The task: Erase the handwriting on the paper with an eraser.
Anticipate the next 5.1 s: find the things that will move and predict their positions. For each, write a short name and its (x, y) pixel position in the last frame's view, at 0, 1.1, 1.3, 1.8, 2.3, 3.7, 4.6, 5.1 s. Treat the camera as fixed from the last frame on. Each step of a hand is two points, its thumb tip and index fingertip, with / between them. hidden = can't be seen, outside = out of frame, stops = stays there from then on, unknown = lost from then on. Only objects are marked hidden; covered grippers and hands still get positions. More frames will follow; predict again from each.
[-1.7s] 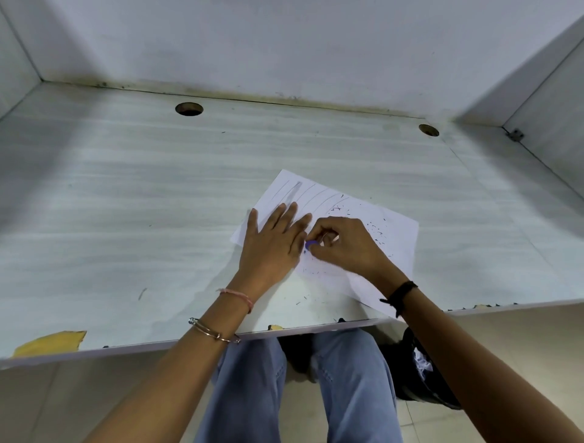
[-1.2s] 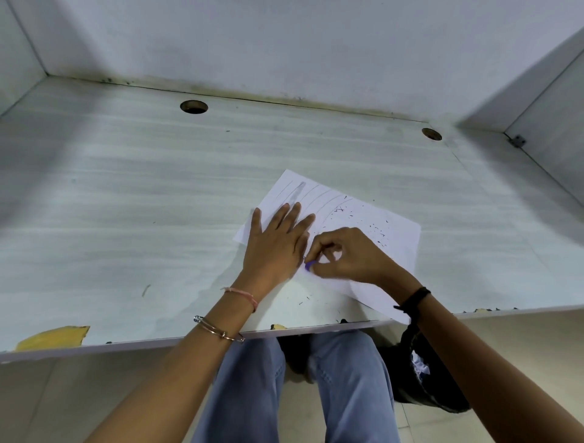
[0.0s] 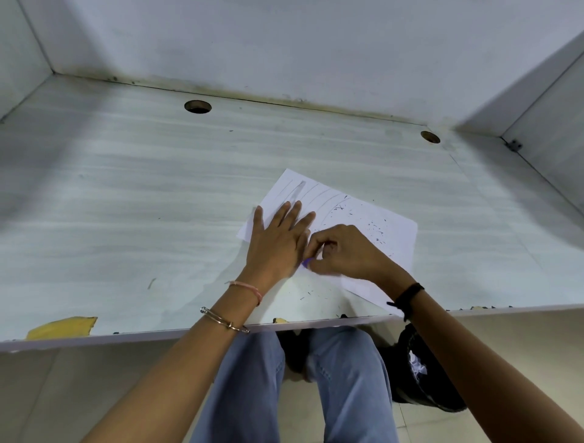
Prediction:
white sheet of paper: (335, 239) (334, 239) (335, 238) (335, 238) (335, 239) (338, 252) stops
small purple eraser: (307, 263) (312, 245) (314, 270) (318, 238) (325, 272) (334, 239) (323, 234) (323, 231)
left hand: (306, 231)/(311, 206) (305, 231)/(310, 206) (305, 229)/(310, 206) (304, 228)/(311, 206) (304, 229)/(311, 206) (338, 265)/(316, 216) (340, 264)/(308, 211) (340, 264)/(308, 211)
right hand: (313, 262)/(312, 262) (314, 248)/(313, 247) (316, 270)/(313, 269) (320, 242)/(318, 241) (330, 271)/(326, 269) (339, 244)/(331, 238) (327, 241)/(322, 238) (325, 237)/(321, 235)

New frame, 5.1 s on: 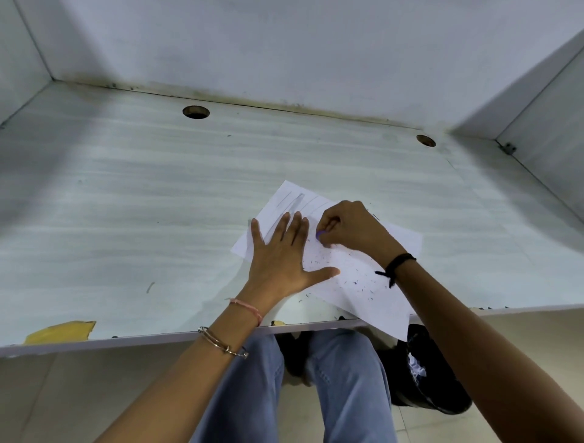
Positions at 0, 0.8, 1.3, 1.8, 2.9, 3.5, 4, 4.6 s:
small purple eraser: (320, 234) (323, 232) hidden hidden hidden hidden hidden (350, 218)
left hand: (338, 267)/(306, 214) (337, 267)/(306, 215) (337, 267)/(307, 216) (345, 251)/(316, 217) (343, 250)/(318, 207) (342, 250)/(318, 206) (342, 250)/(318, 206) (346, 240)/(324, 207)
right hand: (323, 240)/(319, 238) (327, 236)/(323, 235) (327, 238)/(323, 237) (334, 236)/(333, 234) (336, 228)/(332, 228) (324, 239)/(322, 238) (332, 231)/(329, 231) (352, 221)/(353, 218)

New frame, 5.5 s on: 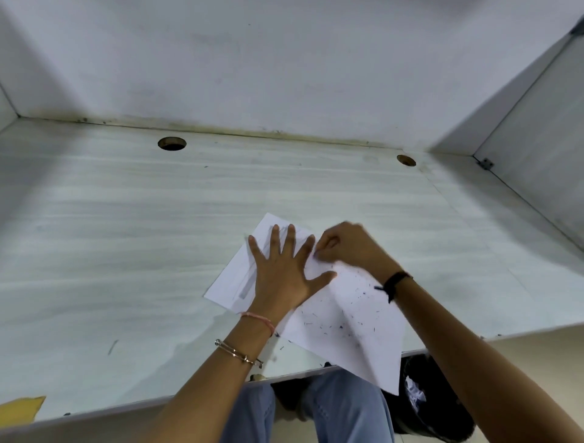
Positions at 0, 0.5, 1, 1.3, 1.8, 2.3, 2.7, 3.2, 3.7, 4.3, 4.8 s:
small purple eraser: hidden hidden hidden hidden hidden hidden hidden hidden (289, 293) (285, 299) (282, 306)
left hand: (334, 270)/(312, 231) (333, 270)/(312, 231) (335, 271)/(311, 231) (334, 272)/(311, 231) (334, 271)/(310, 231) (334, 273)/(311, 231) (334, 271)/(310, 232) (294, 239)/(302, 230) (309, 326)/(287, 261) (305, 318)/(274, 252) (306, 316)/(274, 252)
right hand: (323, 256)/(321, 256) (322, 258)/(322, 258) (325, 252)/(326, 253) (346, 239)/(345, 240) (324, 253)/(324, 253) (335, 242)/(334, 242) (329, 247)/(329, 246) (308, 275)/(306, 271) (293, 299)/(287, 292) (287, 302)/(283, 300) (286, 307)/(283, 305)

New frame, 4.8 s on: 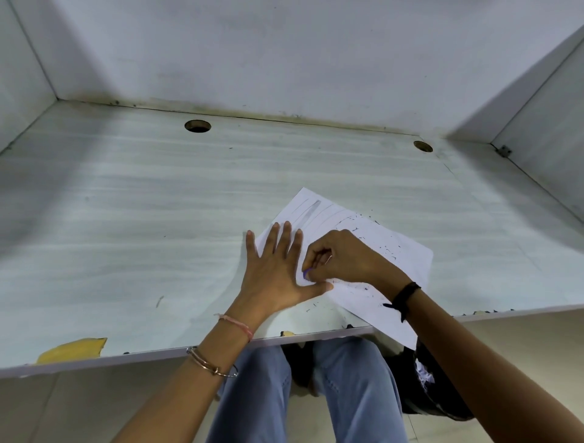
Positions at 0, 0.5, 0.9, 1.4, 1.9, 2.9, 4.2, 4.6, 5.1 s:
small purple eraser: (308, 273) (311, 262) (313, 253) hidden hidden (347, 228) hidden hidden hidden
left hand: (330, 283)/(298, 226) (330, 282)/(299, 226) (330, 283)/(299, 226) (330, 283)/(303, 227) (330, 283)/(306, 228) (334, 269)/(300, 225) (343, 267)/(321, 219) stops
right hand: (311, 274)/(308, 272) (311, 273)/(308, 271) (317, 256)/(313, 256) (314, 260)/(312, 259) (316, 258)/(314, 256) (348, 227)/(348, 227) (336, 234)/(332, 235) (332, 243)/(328, 245) (334, 244)/(330, 245)

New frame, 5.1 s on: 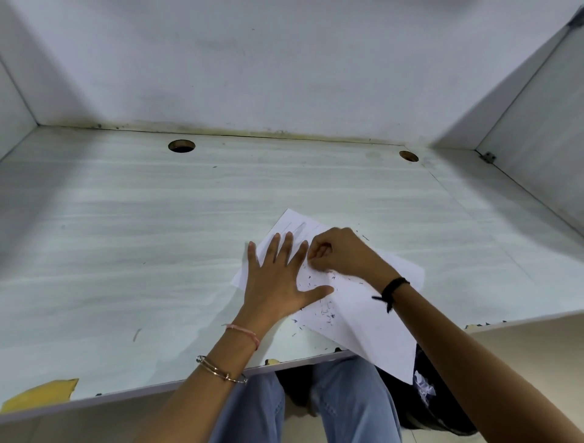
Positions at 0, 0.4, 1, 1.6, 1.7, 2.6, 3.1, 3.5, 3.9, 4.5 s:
small purple eraser: hidden hidden hidden hidden (355, 227) (360, 223) (334, 240) hidden hidden hidden
left hand: (330, 287)/(306, 236) (329, 286)/(307, 236) (330, 286)/(306, 236) (328, 260)/(308, 239) (310, 249)/(305, 244) (322, 261)/(316, 233) (330, 268)/(321, 234) stops
right hand: (321, 261)/(317, 263) (330, 245)/(326, 247) (332, 242)/(328, 244) (349, 228)/(342, 226) (358, 226)/(348, 225) (362, 225)/(358, 222) (338, 243)/(332, 241) (339, 242)/(334, 243) (356, 232)/(352, 233) (349, 234)/(346, 234)

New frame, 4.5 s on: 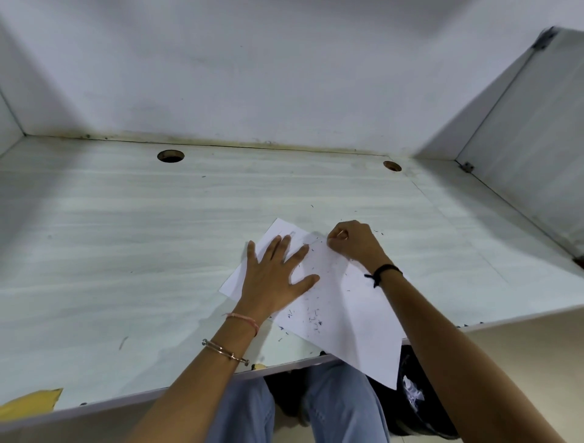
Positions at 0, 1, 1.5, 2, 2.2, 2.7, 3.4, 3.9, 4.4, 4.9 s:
small purple eraser: hidden (297, 269) (284, 289) (282, 287) (288, 275) (284, 279) (296, 260) (302, 264) (307, 267) (304, 252)
left hand: (314, 276)/(305, 243) (285, 248)/(288, 241) (300, 309)/(277, 257) (300, 309)/(277, 256) (299, 307)/(277, 256) (300, 308)/(278, 257) (300, 308)/(278, 256) (300, 308)/(278, 256) (307, 300)/(279, 260) (305, 294)/(287, 246)
right hand: (333, 241)/(331, 242) (301, 277)/(294, 271) (290, 296)/(281, 291) (286, 292)/(280, 292) (289, 281)/(285, 281) (288, 284)/(285, 284) (295, 265)/(294, 264) (291, 274)/(290, 273) (308, 274)/(303, 270) (307, 255)/(304, 256)

